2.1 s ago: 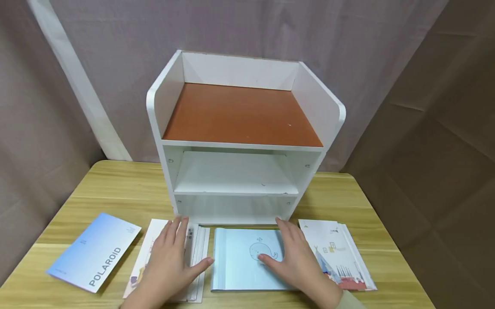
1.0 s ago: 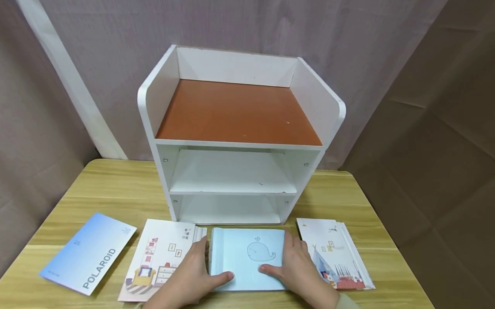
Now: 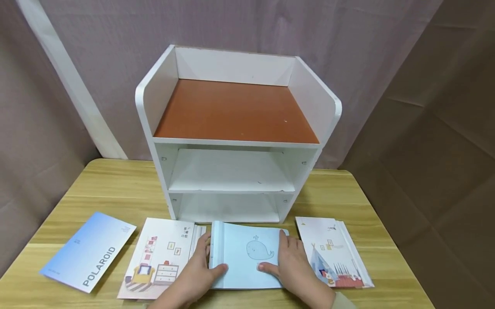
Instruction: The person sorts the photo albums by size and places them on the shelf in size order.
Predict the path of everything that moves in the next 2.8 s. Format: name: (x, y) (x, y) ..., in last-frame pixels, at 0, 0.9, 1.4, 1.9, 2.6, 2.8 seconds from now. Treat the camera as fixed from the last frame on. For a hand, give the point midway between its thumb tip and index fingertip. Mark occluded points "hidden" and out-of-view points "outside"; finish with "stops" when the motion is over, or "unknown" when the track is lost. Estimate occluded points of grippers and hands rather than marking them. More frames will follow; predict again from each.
light blue whale photo album: (249, 257) (239, 253) (232, 249) (231, 245) (235, 227) (241, 211)
left hand: (230, 246) (219, 246) (210, 242) (206, 238) (194, 221) (198, 211)
right hand: (278, 247) (280, 236) (275, 243) (275, 244) (282, 234) (288, 223)

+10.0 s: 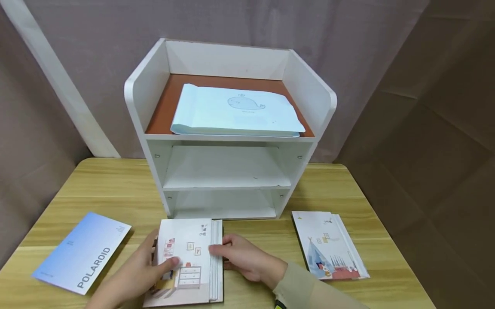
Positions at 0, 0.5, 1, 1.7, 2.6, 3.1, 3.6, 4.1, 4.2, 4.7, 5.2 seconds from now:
white album with yellow armchair illustration: (186, 261) (198, 259) (205, 237) (210, 218) (197, 207) (195, 190) (196, 176) (197, 168) (197, 165) stops
left hand: (182, 239) (186, 237) (203, 252) (208, 241) (193, 231) (188, 214) (190, 199) (190, 188) (190, 187) (193, 188) (204, 200)
right hand: (219, 246) (225, 234) (236, 217) (239, 203) (227, 233) (225, 218) (224, 205) (225, 197) (225, 196) (224, 191) (247, 201)

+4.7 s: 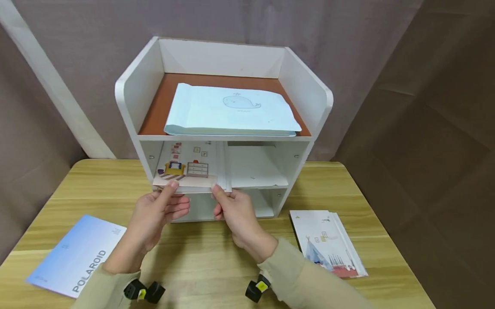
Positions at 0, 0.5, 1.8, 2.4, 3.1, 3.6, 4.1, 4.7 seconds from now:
white album with blue teepee illustration: (327, 244) (327, 244) (327, 244) (323, 246) (321, 245) (321, 246) (320, 247) (308, 255)
left hand: (189, 189) (201, 201) (274, 242) (310, 259) (310, 261) (308, 262) (306, 266) (299, 253)
right hand: (221, 191) (244, 201) (345, 227) (348, 235) (344, 234) (338, 237) (338, 236) (326, 238)

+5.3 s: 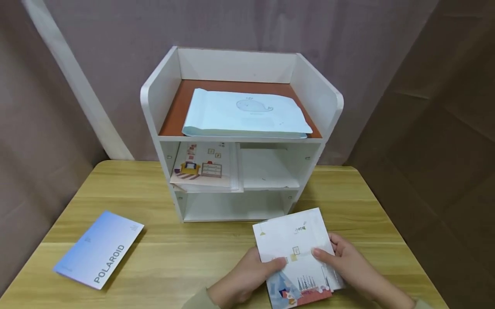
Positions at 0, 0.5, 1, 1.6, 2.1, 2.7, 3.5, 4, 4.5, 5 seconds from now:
white album with blue teepee illustration: (298, 258) (286, 259) (272, 238) (270, 234) (269, 214) (263, 197) (263, 178) (263, 170) (261, 165) (262, 165)
left hand: (294, 253) (283, 245) (266, 229) (263, 223) (266, 218) (265, 219) (259, 202) (260, 193) stops
right hand: (320, 243) (317, 253) (311, 267) (298, 259) (294, 244) (292, 232) (297, 209) (296, 200) (297, 196) (292, 200)

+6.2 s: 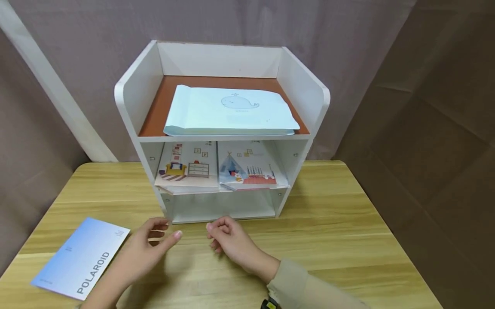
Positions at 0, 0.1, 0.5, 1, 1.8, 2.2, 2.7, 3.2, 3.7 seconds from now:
blue gradient Polaroid album: (82, 257) (82, 257) (82, 257) (83, 258) (105, 262) (109, 263) (126, 261) (145, 266) (174, 260)
left hand: (184, 224) (171, 222) (119, 219) (102, 232) (114, 236) (118, 237) (124, 243) (141, 247) (170, 239)
right hand: (218, 226) (209, 231) (170, 244) (149, 246) (146, 251) (148, 250) (161, 248) (179, 248) (203, 240)

